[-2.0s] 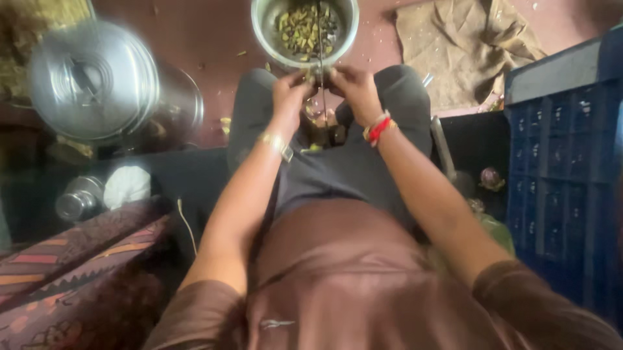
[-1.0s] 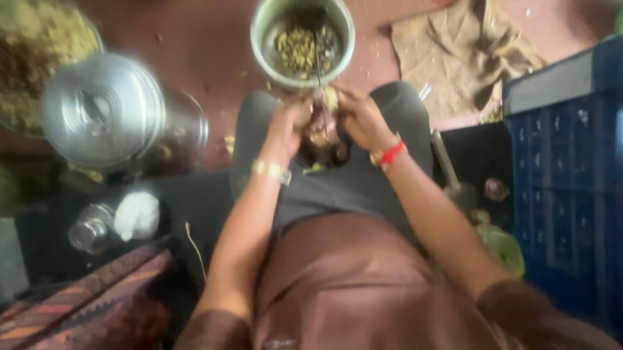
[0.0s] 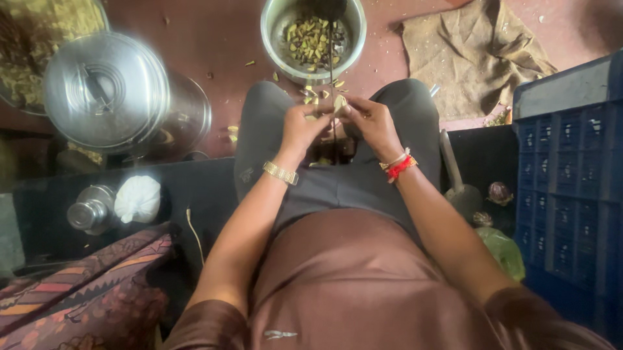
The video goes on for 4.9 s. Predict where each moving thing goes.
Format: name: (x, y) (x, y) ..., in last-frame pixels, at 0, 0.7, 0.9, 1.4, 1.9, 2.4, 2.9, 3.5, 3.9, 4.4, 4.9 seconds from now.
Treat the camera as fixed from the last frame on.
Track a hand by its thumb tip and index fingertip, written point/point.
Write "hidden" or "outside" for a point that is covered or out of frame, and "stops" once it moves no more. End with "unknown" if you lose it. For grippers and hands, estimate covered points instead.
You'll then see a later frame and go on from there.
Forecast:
small purple eggplant: (339, 104) (334, 101) (334, 97) (345, 94) (334, 105) (346, 91) (335, 115) (334, 102) (334, 103) (346, 122) (325, 111)
left hand: (331, 115)/(333, 108) (327, 107)/(328, 104) (326, 104)/(329, 97) (326, 108)/(328, 98) (328, 113)/(327, 110) (321, 106)/(315, 94) (330, 116)/(332, 106) (330, 106)/(333, 96) (327, 106)/(330, 93) (337, 119)/(345, 105) (318, 113)/(319, 94)
right hand: (347, 106)/(342, 97) (341, 103)/(343, 93) (341, 97)/(341, 95) (358, 94)/(349, 90) (340, 110)/(341, 93) (359, 92)/(346, 88) (345, 113)/(343, 103) (345, 103)/(341, 97) (345, 104)/(341, 99) (365, 113)/(349, 110) (402, 76)/(384, 64)

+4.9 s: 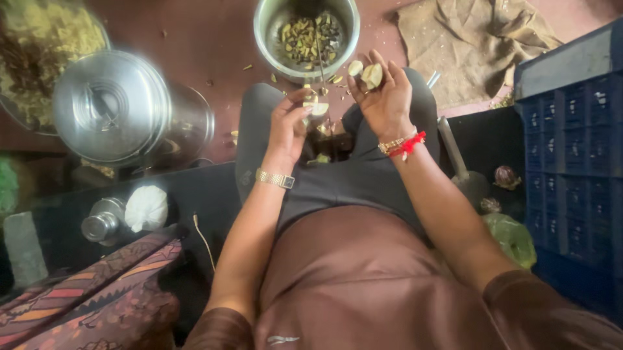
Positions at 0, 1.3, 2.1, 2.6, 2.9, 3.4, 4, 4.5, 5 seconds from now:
small purple eggplant: (316, 107) (328, 105) (338, 103) (329, 115) (334, 89) (306, 112) (330, 110) (332, 97) (331, 109)
left hand: (309, 109)/(309, 90) (321, 112)/(318, 102) (317, 111)/(312, 100) (324, 118)/(325, 108) (316, 97)/(317, 88) (285, 98)/(304, 89) (321, 115)/(320, 103) (319, 107)/(318, 89) (322, 114)/(323, 104)
right hand: (391, 66)/(372, 54) (335, 110)/(335, 97) (347, 101)/(343, 95) (337, 115)/(334, 109) (344, 89)/(337, 83) (330, 114)/(326, 96) (339, 113)/(336, 101) (348, 96)/(336, 88) (342, 111)/(337, 103)

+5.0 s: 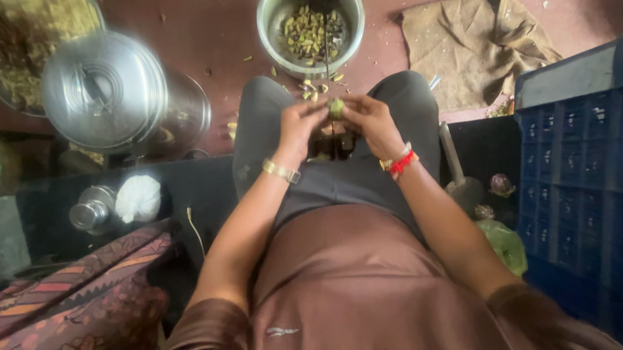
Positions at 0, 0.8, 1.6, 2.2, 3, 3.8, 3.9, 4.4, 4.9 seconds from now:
small purple eggplant: (322, 157) (322, 157) (322, 157) hidden hidden (342, 88) (344, 103) (335, 111) (327, 79)
left hand: (325, 112)/(326, 102) (328, 118)/(328, 103) (302, 108)/(319, 102) (327, 136)/(317, 127) (315, 154)/(316, 154) (320, 108)/(316, 101) (320, 111)/(317, 98) (330, 120)/(329, 106) (321, 92)/(324, 80)
right hand: (346, 110)/(341, 102) (342, 115)/(337, 107) (353, 101)/(342, 96) (371, 87)/(366, 85) (353, 101)/(348, 100) (344, 101)/(349, 86) (341, 112)/(348, 89) (343, 117)/(338, 104) (335, 86)/(332, 76)

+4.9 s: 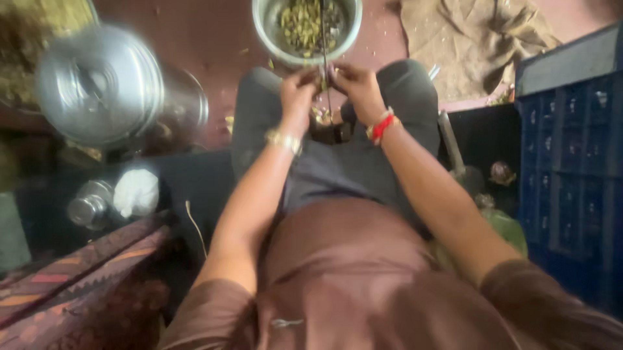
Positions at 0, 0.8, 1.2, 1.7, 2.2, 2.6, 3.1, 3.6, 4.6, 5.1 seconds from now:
small purple eggplant: (324, 76) (325, 98) hidden hidden hidden hidden hidden hidden hidden hidden
small purple eggplant: hidden hidden hidden hidden hidden (341, 89) (347, 83) (331, 111) (342, 95) (330, 101)
left hand: (319, 89)/(321, 77) (324, 107)/(321, 85) (311, 100)/(307, 90) (322, 95)/(317, 82) (310, 85)/(308, 77) (316, 91)/(320, 88) (314, 100)/(311, 90) (325, 120)/(325, 105) (315, 104)/(315, 96) (318, 105)/(319, 98)
right hand: (333, 82)/(329, 73) (332, 108)/(334, 83) (370, 79)/(371, 68) outside outside (345, 92)/(342, 77) (343, 92)/(348, 72) (340, 114)/(336, 102) (358, 91)/(348, 83) (339, 106)/(337, 94)

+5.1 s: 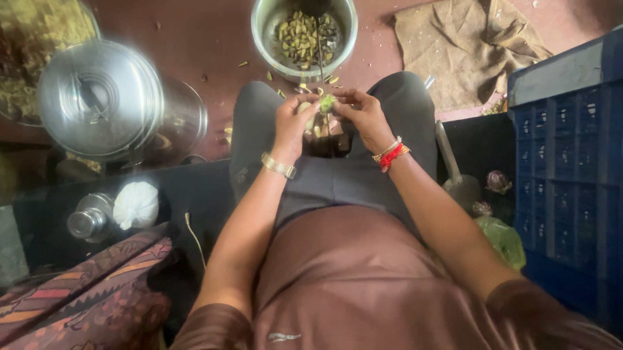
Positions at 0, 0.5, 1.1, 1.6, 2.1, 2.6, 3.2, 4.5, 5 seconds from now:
small purple eggplant: (327, 102) (323, 105) (319, 104) (311, 105) (315, 105) (315, 97) (324, 102) (325, 104) (315, 93)
left hand: (316, 107)/(316, 100) (317, 103)/(314, 95) (309, 102)/(307, 91) (318, 103)/(310, 88) (323, 109)/(316, 96) (322, 107)/(312, 93) (319, 106)/(314, 88) (319, 112)/(316, 100) (311, 101)/(309, 85)
right hand: (336, 107)/(335, 95) (335, 103)/(334, 92) (344, 97)/(337, 88) (335, 105)/(331, 100) (337, 107)/(334, 101) (335, 101)/(332, 98) (350, 97)/(335, 93) (336, 111)/(335, 99) (340, 93)/(342, 83)

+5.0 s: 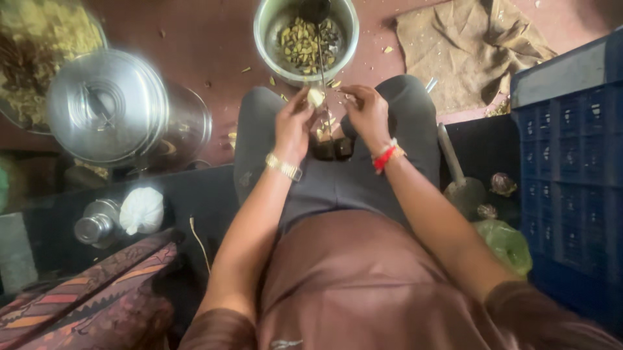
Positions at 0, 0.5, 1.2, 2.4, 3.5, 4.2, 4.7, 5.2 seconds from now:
small purple eggplant: (315, 97) (328, 108) (339, 105) (326, 104) hidden hidden hidden hidden
small purple eggplant: hidden hidden hidden hidden hidden hidden (524, 31) (340, 113)
left hand: (311, 105)/(310, 90) (324, 118)/(322, 103) (322, 115)/(319, 106) (312, 110)/(315, 100) (325, 133)/(312, 116) (298, 79)/(300, 81) (297, 99)/(301, 103) (318, 113)/(318, 110)
right hand: (341, 97)/(342, 87) (334, 113)/(335, 102) (347, 106)/(338, 102) (344, 103)/(335, 99) (371, 100)/(376, 86) unknown

